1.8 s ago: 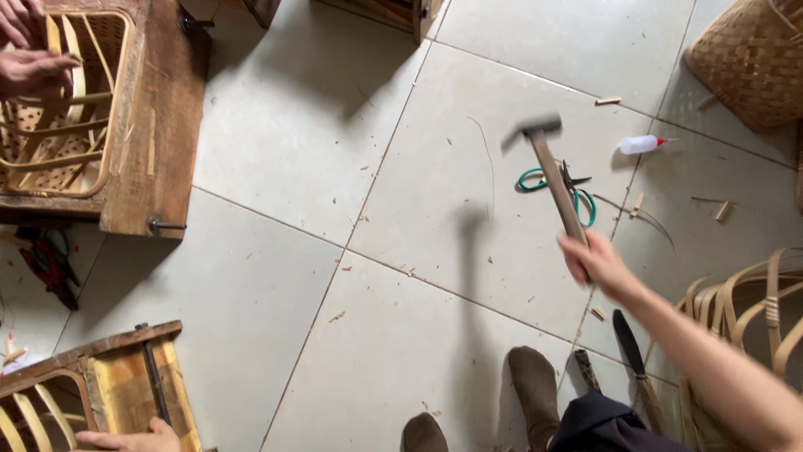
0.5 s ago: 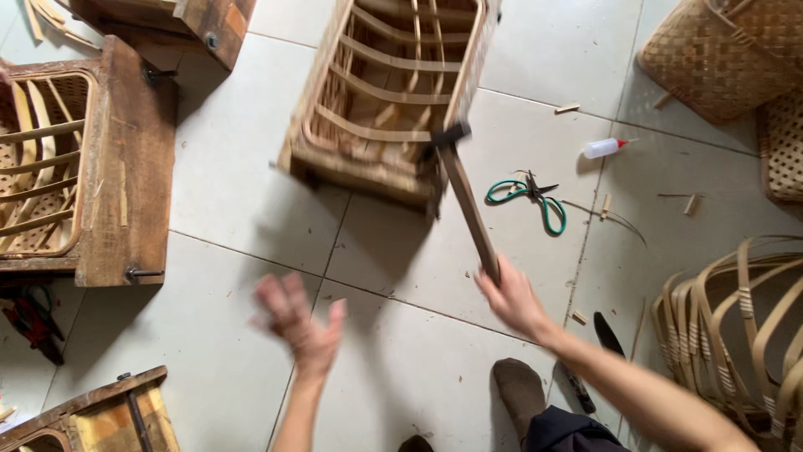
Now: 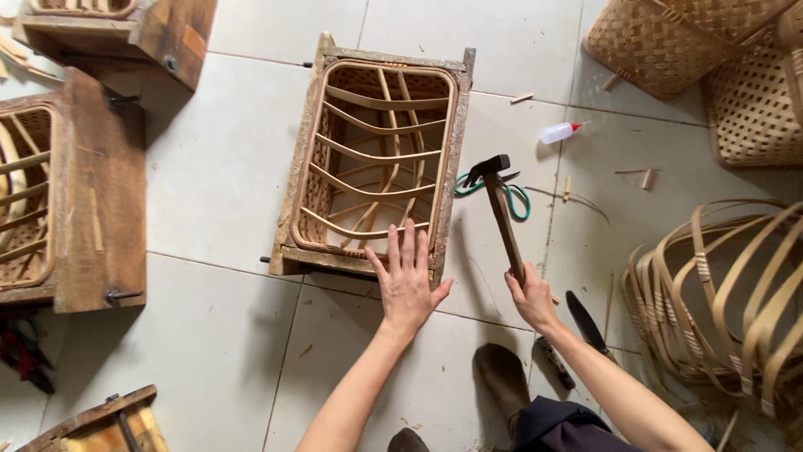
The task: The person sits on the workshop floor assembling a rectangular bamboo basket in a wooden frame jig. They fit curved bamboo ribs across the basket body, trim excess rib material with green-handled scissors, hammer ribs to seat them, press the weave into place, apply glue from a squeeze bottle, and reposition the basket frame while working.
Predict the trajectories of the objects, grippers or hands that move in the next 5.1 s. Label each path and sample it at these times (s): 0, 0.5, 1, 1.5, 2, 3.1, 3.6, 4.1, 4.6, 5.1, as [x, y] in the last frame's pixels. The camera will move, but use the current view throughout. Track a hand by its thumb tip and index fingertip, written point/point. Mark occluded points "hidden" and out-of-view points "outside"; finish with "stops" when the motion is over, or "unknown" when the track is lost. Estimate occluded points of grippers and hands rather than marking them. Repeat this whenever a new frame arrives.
wooden-handled hammer: [503, 223] [583, 244] [568, 253] [576, 247] hidden [567, 223] [567, 223] [567, 223] hidden hidden
wooden jig holding a woven basket: [374, 163] [332, 208] [308, 235] [330, 254] [373, 277] [421, 321] [424, 318] stops
bunch of curved bamboo ribs: [380, 151] [380, 151] [380, 151] [380, 151] [380, 151] [436, 292] [430, 274] [429, 224] [428, 205] [437, 215]
left hand: [449, 280]/[417, 232] [283, 346]/[287, 298] [402, 276]/[378, 256] [421, 315]/[399, 289] [407, 368]/[406, 355] [421, 446]/[375, 419] [384, 372]/[348, 361] [379, 358]/[343, 351] stops
right hand: [507, 272]/[513, 271] [575, 292]/[583, 288] [552, 301]/[562, 298] [585, 362]/[578, 344] [786, 350]/[759, 336] [394, 411]/[410, 384] [375, 378]/[391, 353] [373, 313]/[378, 301] [377, 293]/[364, 287] [367, 283]/[368, 270]

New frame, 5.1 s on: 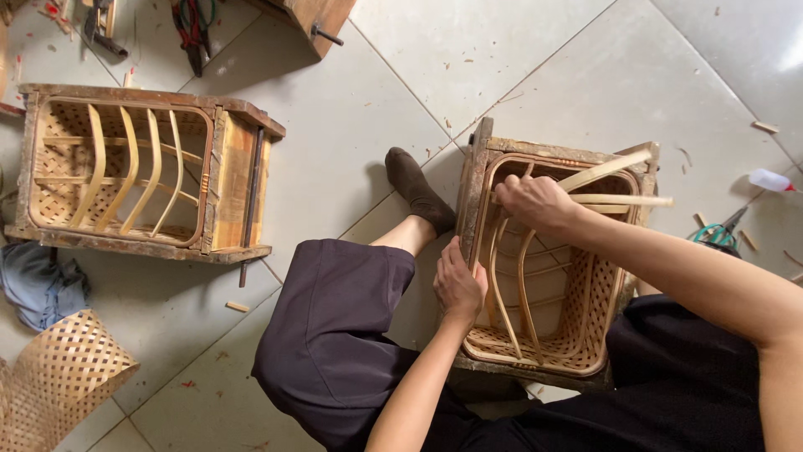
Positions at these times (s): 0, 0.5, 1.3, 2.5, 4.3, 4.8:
wooden jig holding a woven basket: [550, 261] [564, 271] [567, 270] [573, 299] stops
bunch of curved bamboo ribs: [577, 191] [585, 257] [561, 248] [400, 218] hidden hidden
left hand: [477, 265]/[455, 237] [476, 266]/[455, 240] [473, 268]/[453, 245] [422, 202]/[416, 194] [401, 164]/[410, 136] [436, 189]/[444, 159]
right hand: [509, 202]/[519, 191] [545, 202]/[542, 205] [542, 208]/[535, 210] [452, 261]/[445, 195] unknown

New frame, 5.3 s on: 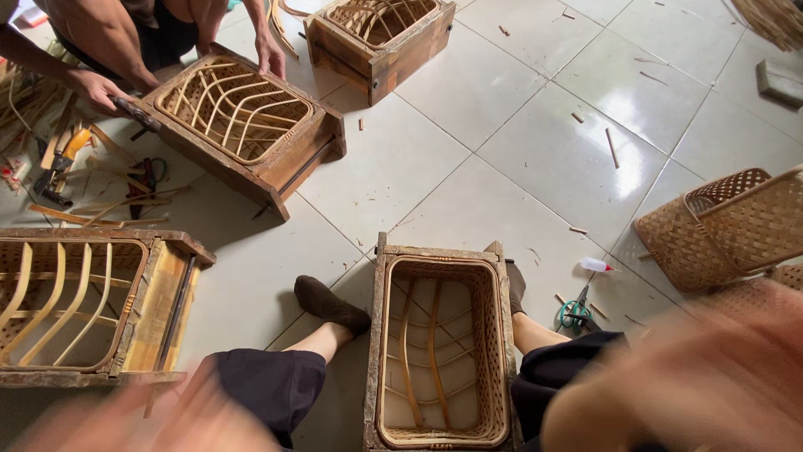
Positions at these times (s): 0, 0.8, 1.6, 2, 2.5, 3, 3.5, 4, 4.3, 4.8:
wooden jig holding a woven basket: [442, 349] [441, 331] [442, 345] [445, 348] [447, 352] [446, 353] [444, 354] [442, 354] stops
pair of long bamboo strips: [420, 352] [420, 352] [420, 352] [428, 352] [417, 354] [511, 229] [547, 337] stops
bunch of short bamboo strips: [433, 364] [433, 364] [433, 364] [433, 364] [433, 364] [433, 364] [433, 364] [423, 368] [427, 392] [441, 379]
left hand: [310, 292]/[315, 272] [388, 354]/[369, 321] [388, 344]/[367, 315] [385, 343]/[366, 315] [386, 341]/[366, 314] [390, 334]/[369, 306] [385, 346]/[366, 320] [383, 352]/[364, 324] stops
right hand: [716, 319]/[717, 282] [402, 296]/[405, 286] [456, 256]/[449, 266] [428, 304]/[437, 279] [401, 316]/[410, 293] [519, 246]/[520, 238] [451, 329]/[450, 328] [412, 411]/[410, 405] [413, 421]/[407, 409] [419, 390]/[414, 383]

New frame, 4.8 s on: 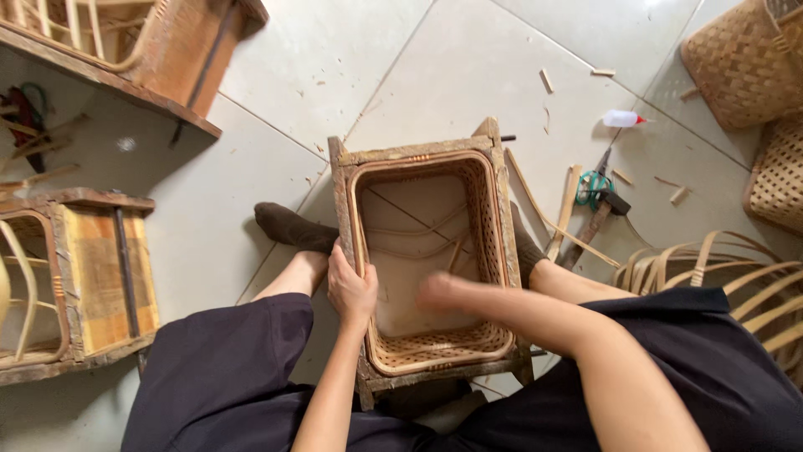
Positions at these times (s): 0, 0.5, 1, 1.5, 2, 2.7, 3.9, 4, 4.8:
bunch of short bamboo strips: [439, 276] [424, 251] [426, 250] [423, 230] [419, 224] [435, 269] [542, 252] stops
rectangular bamboo hoop: [428, 262] [428, 262] [428, 262] [428, 262] [428, 262] [428, 262] [432, 262] [430, 260] [453, 218]
left hand: [365, 263]/[335, 237] [363, 266]/[335, 239] [369, 266]/[338, 240] [365, 263]/[336, 239] [367, 264]/[339, 239] [386, 263]/[359, 229] [493, 315]/[467, 303] [427, 285]/[391, 265] [337, 283]/[339, 266]
right hand: [419, 284]/[414, 277] [411, 260]/[395, 249] [411, 255]/[407, 248] [400, 233]/[405, 233] [396, 231]/[401, 233] [420, 281]/[433, 274] [468, 289]/[479, 271] [477, 311]/[491, 291] [647, 323]/[627, 310]

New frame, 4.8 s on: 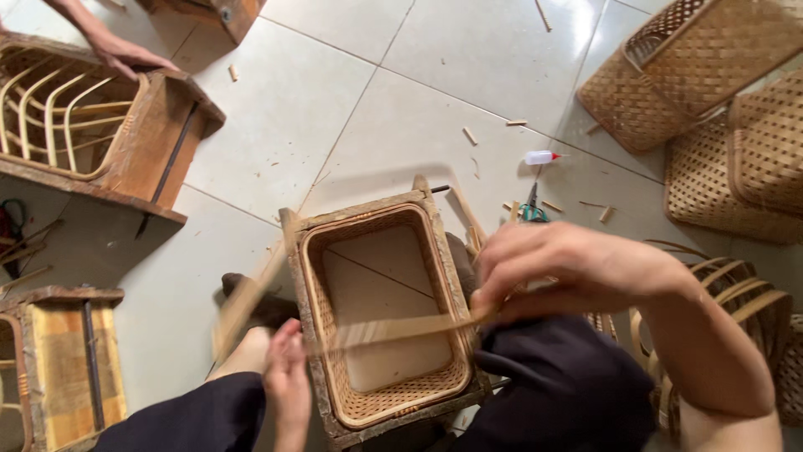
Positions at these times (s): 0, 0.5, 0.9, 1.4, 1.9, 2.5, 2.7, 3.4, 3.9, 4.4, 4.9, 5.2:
wooden jig holding a woven basket: [380, 314] [337, 326] [330, 318] [359, 329] [359, 329] [349, 284] [345, 286] [345, 297] [343, 303] [342, 301] [348, 290] [346, 289]
pair of long bamboo strips: [477, 226] [477, 226] [477, 226] [477, 226] [477, 226] [477, 226] [477, 226] [477, 226] [502, 256] [464, 181] stops
bunch of short bamboo strips: [496, 283] [496, 283] [496, 283] [496, 283] [496, 283] [496, 283] [496, 283] [496, 283] [512, 313] [515, 227] stops
rectangular bamboo hoop: [351, 257] [560, 193] stops
dark metal socket wrench: hidden hidden [490, 372] [489, 360] [457, 287] [423, 211] [399, 225] [405, 224] [409, 225] [397, 227] [418, 221] [426, 213]
left hand: [297, 340]/[301, 324] [373, 436]/[380, 399] [337, 420]/[345, 389] [220, 333]/[214, 311] [225, 307]/[228, 294] [264, 247]/[270, 263] [261, 261]/[267, 273] [253, 267]/[260, 275] [244, 270]/[249, 280] [248, 269]/[254, 282] [256, 265]/[263, 275] [267, 247]/[264, 247]
right hand: [515, 319]/[498, 311] [529, 242]/[531, 229] [484, 352]/[487, 336] [500, 375]/[501, 351] [507, 352]/[490, 345] [424, 218]/[425, 204] [401, 226]/[403, 216] [422, 239]/[421, 205] [514, 309]/[486, 284] [411, 237]/[401, 207] [392, 205]/[400, 207] [395, 230]/[401, 228]

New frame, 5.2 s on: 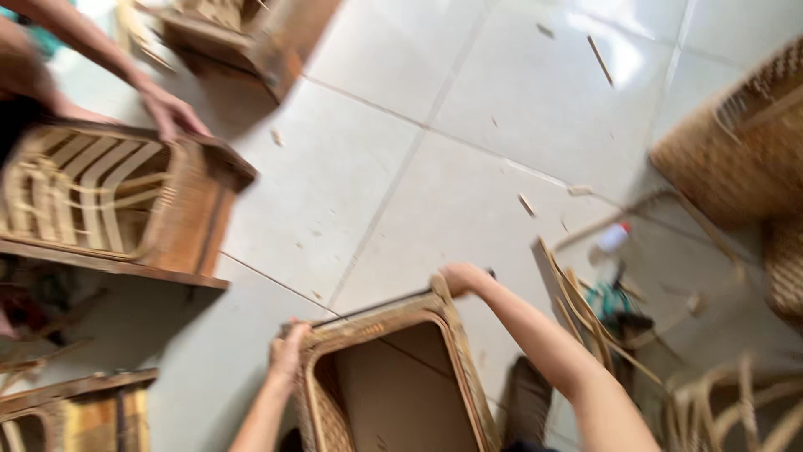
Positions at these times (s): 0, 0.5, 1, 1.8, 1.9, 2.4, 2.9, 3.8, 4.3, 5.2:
wooden jig holding a woven basket: [391, 389] [379, 344] [378, 347] [383, 372] [384, 375] [391, 407] [401, 410] [395, 405] [395, 411] [396, 414]
dark metal socket wrench: [474, 277] [482, 261] [480, 262] [485, 257] [473, 263] [478, 274] [469, 291] [467, 285] [469, 290] [462, 296]
left hand: [305, 321]/[301, 316] [315, 303]/[302, 297] [315, 305]/[302, 299] [314, 304]/[302, 301] [312, 304]/[300, 301] [308, 316]/[292, 312] [292, 332]/[281, 328] [300, 322]/[287, 319] [289, 331]/[274, 325] [283, 334]/[269, 327]
right hand: [441, 302]/[448, 298] [450, 288]/[447, 260] [437, 280]/[430, 254] [469, 275]/[452, 248] [465, 265]/[446, 239] [454, 265]/[449, 256] [447, 289]/[443, 277] [459, 280]/[456, 252] [449, 285]/[447, 272] [448, 283]/[439, 281]

